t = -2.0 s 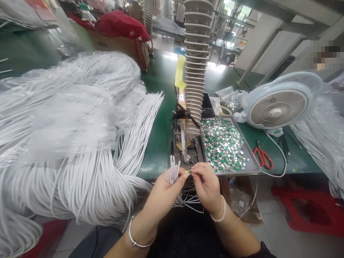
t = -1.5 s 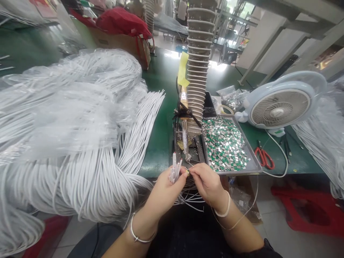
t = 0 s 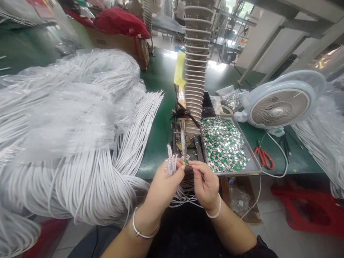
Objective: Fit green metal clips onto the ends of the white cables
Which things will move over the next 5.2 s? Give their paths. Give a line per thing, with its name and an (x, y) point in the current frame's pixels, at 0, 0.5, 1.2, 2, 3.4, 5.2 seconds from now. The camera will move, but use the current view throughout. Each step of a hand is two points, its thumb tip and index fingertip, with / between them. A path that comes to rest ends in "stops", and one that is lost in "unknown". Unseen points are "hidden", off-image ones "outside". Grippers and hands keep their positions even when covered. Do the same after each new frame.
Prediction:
bunch of white cables: (171, 163) (170, 162) (168, 165) (166, 176) (166, 172) hidden
thin solder wire: (247, 212) (247, 210) (246, 211) (274, 228) (258, 222) (236, 228)
left hand: (184, 165)/(183, 169) (183, 163)/(182, 169) (182, 164)/(180, 170) (178, 175)/(182, 181) (179, 173)/(179, 174) unknown
right hand: (197, 171)/(189, 168) (196, 170)/(189, 166) (194, 172)/(187, 168) (223, 167)/(216, 165) (209, 169)/(205, 172) (190, 176)/(186, 180)

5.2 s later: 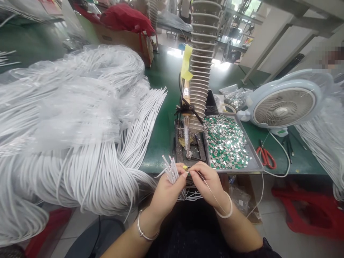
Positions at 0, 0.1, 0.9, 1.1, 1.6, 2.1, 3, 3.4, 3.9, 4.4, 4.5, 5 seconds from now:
bunch of white cables: hidden (172, 171) (174, 173) (174, 168) (173, 168) (170, 164) (174, 160) stops
green metal clip: hidden hidden (191, 171) (192, 166) (190, 165) (189, 163) (191, 159) stops
thin solder wire: (236, 222) (237, 223) (239, 227) (241, 221) (240, 220) (237, 216) (249, 210) (250, 207) (248, 207) (247, 205) (246, 205) (244, 206)
right hand: (192, 172)/(188, 175) (192, 172)/(188, 176) (194, 171)/(192, 176) (197, 167)/(194, 167) (195, 167)/(193, 168) (192, 193)/(181, 186) (200, 171)/(194, 167) (200, 170)/(193, 165) (198, 170)/(192, 164) stops

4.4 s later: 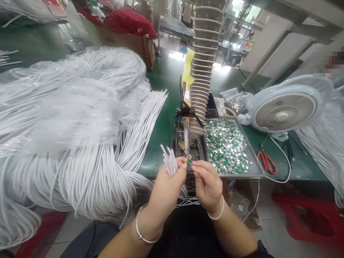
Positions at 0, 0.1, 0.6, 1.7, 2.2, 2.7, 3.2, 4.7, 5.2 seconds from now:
bunch of white cables: (170, 163) (170, 163) (170, 163) (170, 165) (173, 169) (174, 167) (173, 160) (171, 158) (177, 173)
green metal clip: (190, 161) (190, 161) (189, 163) (188, 164) (191, 171) (189, 168) (188, 163) (187, 161) (190, 174)
thin solder wire: (248, 214) (248, 213) (245, 214) (243, 214) (241, 214) (242, 213) (249, 212) (245, 209) (248, 216)
left hand: (186, 163)/(185, 162) (186, 163)/(185, 163) (186, 164)/(186, 164) (186, 167)/(184, 171) (188, 172)/(188, 175) (188, 172)/(186, 175) (187, 166)/(184, 169) (185, 164)/(184, 167) (189, 173)/(189, 179)

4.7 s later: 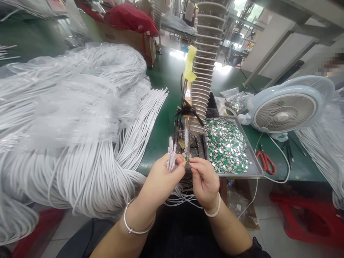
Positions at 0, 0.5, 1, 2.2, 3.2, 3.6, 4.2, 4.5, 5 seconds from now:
bunch of white cables: (171, 157) (177, 172) (175, 180) (169, 172) (173, 171) (171, 168) (171, 166) stops
green metal clip: (187, 160) (190, 173) (207, 214) (217, 222) (222, 228) (221, 235) (224, 232) (226, 232) (227, 235)
green metal clip: hidden hidden hidden (202, 170) (191, 167) (190, 167) (189, 163) stops
thin solder wire: (245, 209) (247, 215) (269, 230) (254, 219) (246, 221) (240, 213) (245, 215) (243, 212) (243, 212)
left hand: (185, 163)/(183, 166) (188, 172)/(189, 178) (188, 184)/(189, 184) (185, 173)/(182, 172) (186, 172)/(186, 178) (185, 169)/(184, 171) (185, 168)/(186, 165) stops
right hand: (194, 170)/(188, 166) (196, 176)/(189, 173) (220, 162)/(214, 159) (206, 169)/(202, 170) (195, 169)/(194, 170) (200, 172)/(195, 162) (198, 174)/(192, 170) (196, 172)/(191, 169) (196, 172)/(190, 168)

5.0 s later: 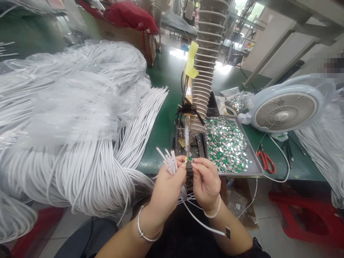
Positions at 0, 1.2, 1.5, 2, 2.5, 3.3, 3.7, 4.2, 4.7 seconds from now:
green metal clip: (228, 233) (222, 234) (223, 235) (223, 233) (222, 235) (220, 246) (222, 239) (224, 239) (225, 239)
left hand: (186, 164)/(187, 161) (185, 167)/(184, 169) (183, 162)/(184, 166) (183, 159)/(183, 163) (183, 160)/(183, 166) (186, 165)/(182, 171) (184, 164)/(182, 170) (184, 162)/(183, 168) (184, 161)/(182, 166)
right hand: (196, 171)/(191, 166) (195, 168)/(190, 168) (193, 165)/(190, 165) (193, 163)/(190, 163) (192, 165)/(189, 165) (201, 168)/(200, 160) (197, 170)/(191, 167) (197, 168)/(191, 165) (195, 168)/(189, 164)

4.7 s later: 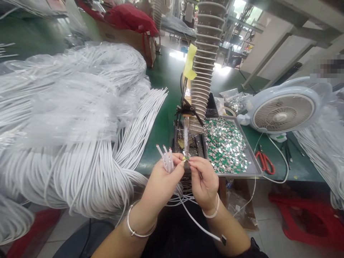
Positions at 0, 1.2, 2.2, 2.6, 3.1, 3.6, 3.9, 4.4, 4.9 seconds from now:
bunch of white cables: (167, 161) (173, 178) (173, 177) (174, 176) (173, 176) (172, 173) (172, 169) (173, 172) (176, 175)
green metal clip: (224, 240) (218, 241) (212, 248) (212, 248) (212, 251) hidden hidden hidden hidden
green metal clip: (187, 159) (187, 173) (183, 177) (179, 186) (174, 195) (171, 192) (171, 188) (168, 195) (170, 201)
green metal clip: hidden hidden hidden (198, 170) (193, 172) (191, 169) (187, 167) (190, 171) (191, 173)
thin solder wire: (242, 207) (272, 224) (263, 224) (247, 213) (245, 213) (245, 213) (241, 211) (244, 216) (243, 210)
left hand: (183, 162)/(181, 167) (186, 182)/(185, 179) (185, 175)/(185, 180) (189, 174)/(187, 180) (189, 175)/(185, 181) (187, 172)/(184, 177) (188, 170)/(187, 171) (188, 169)/(184, 174) (191, 175)/(189, 179)
right hand: (194, 168)/(188, 165) (234, 164)/(228, 160) (223, 163)/(220, 164) (203, 171)/(199, 172) (197, 172)/(193, 175) (198, 174)/(191, 169) (192, 173)/(187, 167) (199, 171)/(194, 175) (193, 173)/(191, 176)

